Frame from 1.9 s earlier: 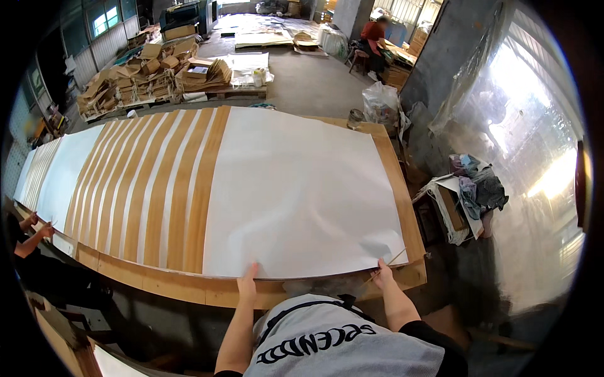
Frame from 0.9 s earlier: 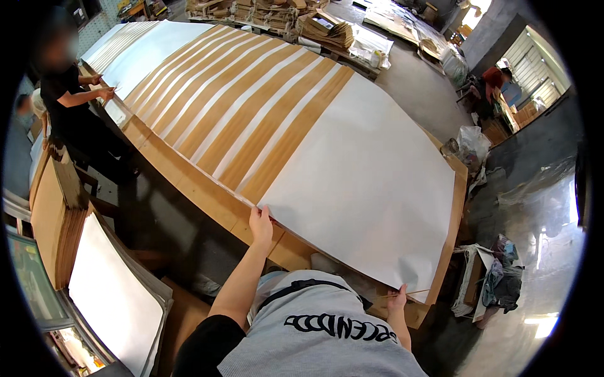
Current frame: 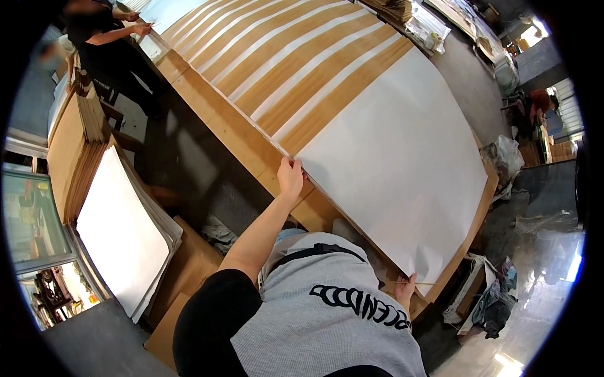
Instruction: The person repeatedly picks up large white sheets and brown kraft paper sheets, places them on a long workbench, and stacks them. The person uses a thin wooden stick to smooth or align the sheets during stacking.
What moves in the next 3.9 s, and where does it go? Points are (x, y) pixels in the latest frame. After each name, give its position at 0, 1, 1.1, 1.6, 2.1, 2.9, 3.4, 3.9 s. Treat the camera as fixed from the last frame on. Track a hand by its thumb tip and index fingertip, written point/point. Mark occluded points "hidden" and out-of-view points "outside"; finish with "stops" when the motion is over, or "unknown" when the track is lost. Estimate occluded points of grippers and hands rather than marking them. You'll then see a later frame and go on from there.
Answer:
thin wooden stick: (410, 283) (413, 282) (417, 285) (399, 280) (398, 284) (358, 242) (266, 347) outside
large white sheet with kraft backing: (396, 165) (416, 176) (422, 187) (423, 199) (433, 198) (412, 188) (412, 188) hidden
bunch of brown kraft paper sheets: (184, 283) (184, 283) (184, 283) (184, 283) (184, 283) (184, 283) (184, 283) outside
left hand: (299, 160)/(298, 165) (334, 201)/(338, 194) (331, 202)/(337, 194) (325, 197)/(330, 188) (320, 199)/(325, 188) (319, 286)/(321, 281) (307, 362)/(304, 360) (322, 372)/(313, 376)
right hand: (417, 274)/(412, 270) (415, 275)/(409, 272) (418, 276)/(410, 274) (403, 270)/(396, 275) (397, 276)/(388, 280) (366, 249)/(361, 248) (268, 348)/(266, 344) outside

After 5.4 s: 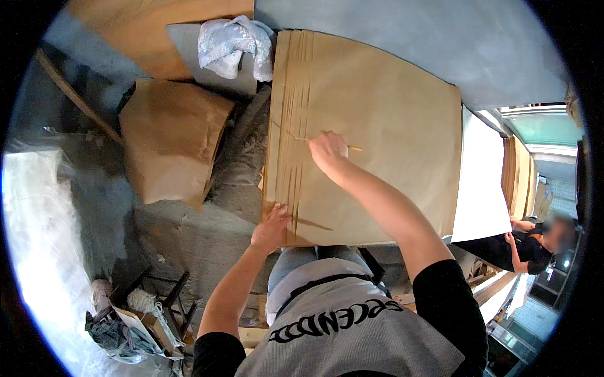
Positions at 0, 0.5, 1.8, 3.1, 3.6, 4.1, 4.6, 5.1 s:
thin wooden stick: (325, 142) (337, 159) (395, 216) (429, 227) (423, 228) (417, 229) (422, 239) (446, 234)
bunch of brown kraft paper sheets: (368, 137) (366, 138) (352, 149) (352, 138) (348, 138) (339, 142) (346, 150) (342, 144)
left hand: (281, 227)/(288, 216) (280, 227)/(289, 215) (292, 214)/(291, 207) (331, 223)/(331, 227) (325, 219)/(328, 223) (323, 218)/(323, 224) (317, 229)/(318, 231) (302, 226)/(303, 231)
right hand: (323, 145)/(322, 145) (337, 163)/(331, 161) (392, 216)/(389, 211) (423, 225)/(419, 228) (414, 221)/(412, 227) (410, 227)/(411, 234) (422, 235)/(419, 242) (446, 230)/(445, 232)

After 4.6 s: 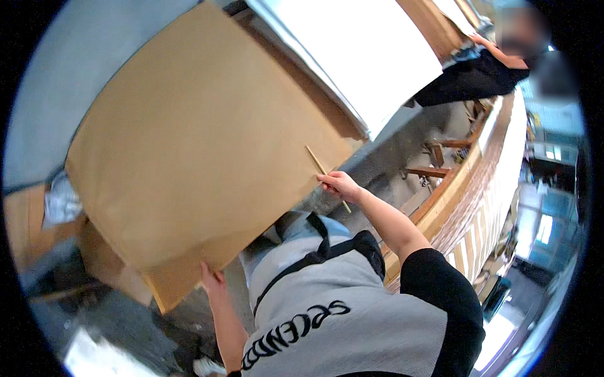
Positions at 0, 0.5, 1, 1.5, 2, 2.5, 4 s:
thin wooden stick: (327, 179) (378, 131) (404, 132) hidden hidden hidden (313, 188)
bunch of brown kraft paper sheets: (203, 151) (199, 147) (204, 146) (203, 147) (200, 139) (164, 163) (243, 238)
large white paper sheet: (359, 52) (359, 52) (362, 56) (361, 59) (358, 50) (289, 109) (180, 183)
left hand: (201, 262)/(207, 260) (192, 267)/(200, 267) (192, 269)/(201, 269) (193, 269)/(201, 270) (197, 266)/(205, 268) (210, 255)/(214, 254) (214, 256)/(225, 254)
right hand: (322, 175)/(326, 185) (372, 129)/(376, 130) (392, 122)/(385, 118) (385, 135)/(387, 133) (388, 118)/(389, 118) (222, 175)/(224, 173) (301, 169)/(304, 179)

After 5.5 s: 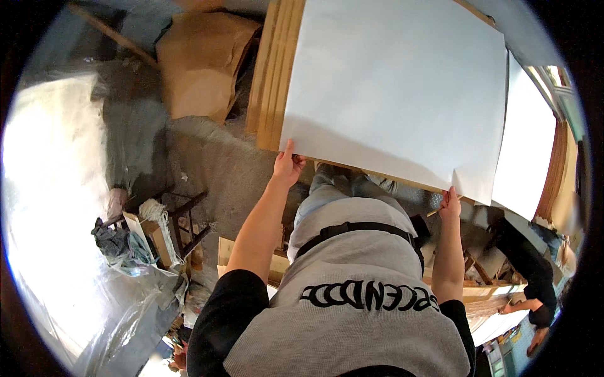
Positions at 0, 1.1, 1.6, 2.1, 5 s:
bunch of brown kraft paper sheets: (274, 75) (279, 47) (271, 66) (277, 51) hidden
right hand: (453, 186)/(451, 188) (444, 183)/(435, 184) stops

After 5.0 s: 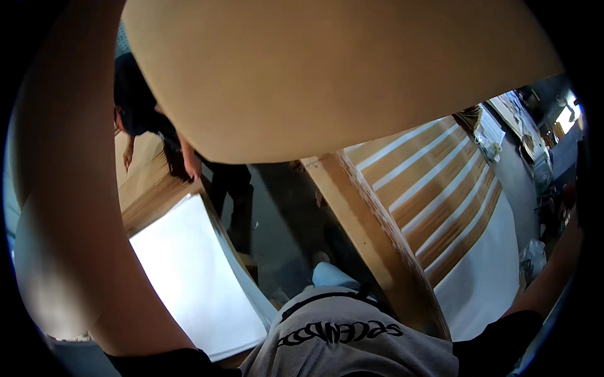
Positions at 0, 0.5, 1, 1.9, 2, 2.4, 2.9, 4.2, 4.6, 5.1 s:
thin wooden stick: hidden hidden hidden (316, 128) (318, 127) (321, 128) (323, 128) (320, 128) (324, 131) (329, 136)
bunch of brown kraft paper sheets: hidden hidden outside (300, 43) (300, 43) (299, 43) (297, 41) (296, 46) (297, 46) (299, 41)

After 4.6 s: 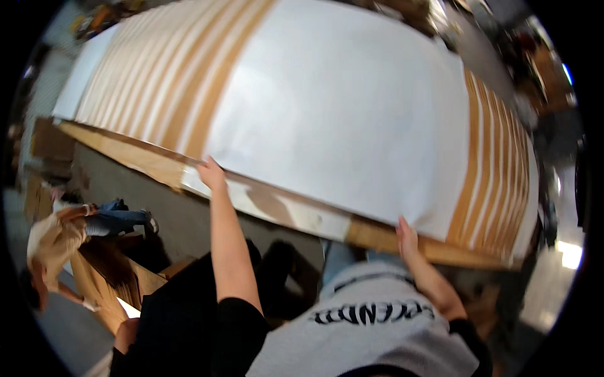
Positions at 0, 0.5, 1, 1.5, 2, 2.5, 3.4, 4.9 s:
thin wooden stick: (424, 236) (439, 245) (430, 238) (427, 238) (427, 243) (387, 235) (454, 289) (482, 340)
bunch of brown kraft paper sheets: (222, 75) (236, 75) (243, 66) (246, 59) (241, 62) (252, 53) hidden hidden
large white paper sheet: (326, 113) (386, 141) (396, 145) (408, 143) (421, 133) (444, 124) (530, 212) hidden
left hand: (209, 156)/(209, 164) (201, 155)/(205, 163) (200, 155)/(205, 162) (199, 153)/(204, 162) (188, 161)/(195, 165) (285, 177)/(297, 184) (475, 270)/(470, 278) (509, 286)/(507, 286)
right hand: (403, 219)/(400, 214) (437, 230)/(430, 237) (425, 229)/(419, 235) (423, 230)/(416, 233) (424, 243)/(419, 251) (391, 238)/(391, 227) (455, 288)/(451, 288) (482, 341)/(481, 339)

